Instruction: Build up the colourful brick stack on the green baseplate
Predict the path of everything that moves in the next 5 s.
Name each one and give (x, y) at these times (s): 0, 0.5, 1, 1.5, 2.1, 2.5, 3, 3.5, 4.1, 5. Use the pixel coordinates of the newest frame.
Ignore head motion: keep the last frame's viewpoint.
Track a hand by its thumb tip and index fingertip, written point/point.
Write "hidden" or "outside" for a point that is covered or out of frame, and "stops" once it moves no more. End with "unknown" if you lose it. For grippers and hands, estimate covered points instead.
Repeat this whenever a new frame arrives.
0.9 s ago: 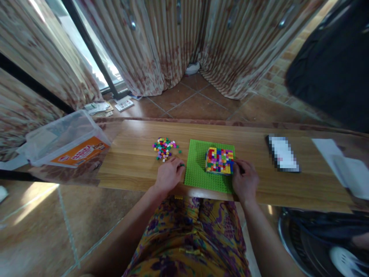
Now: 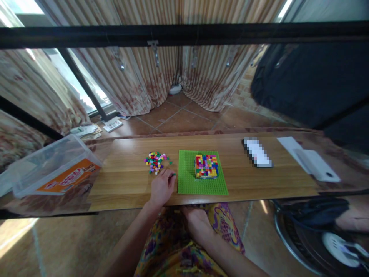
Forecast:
yellow brick: (210, 180) (229, 174) (220, 167) (213, 165) (210, 165) stops
small dark green brick: (174, 175) (173, 174) (174, 174) (174, 175) (173, 172) (192, 170) (202, 166) (211, 162) hidden hidden
left hand: (173, 176)/(175, 177) (172, 175)/(173, 176) (174, 175)/(173, 176) (174, 175)/(174, 177) (173, 174)/(172, 176) (190, 169)/(193, 168) (214, 167)/(212, 171) (213, 163)/(211, 162) (204, 163)/(206, 162) (203, 186)/(197, 173)
right hand: (186, 215)/(180, 215) (226, 178)/(223, 183) (219, 171)/(219, 179) (217, 171)/(218, 178) (233, 169)/(230, 179) (231, 164)/(229, 167) stops

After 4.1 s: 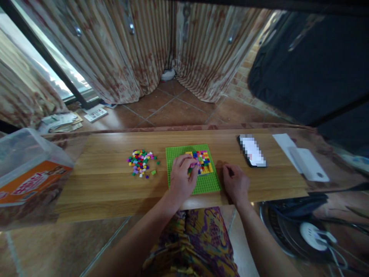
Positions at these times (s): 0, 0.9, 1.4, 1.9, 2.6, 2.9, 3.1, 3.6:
left hand: (196, 166)/(198, 164) (194, 188)/(188, 175) (159, 175)/(158, 171) (171, 173)/(174, 173) (202, 161)/(201, 165) (201, 159)/(200, 163) (199, 157)/(201, 160) (199, 156)/(201, 160)

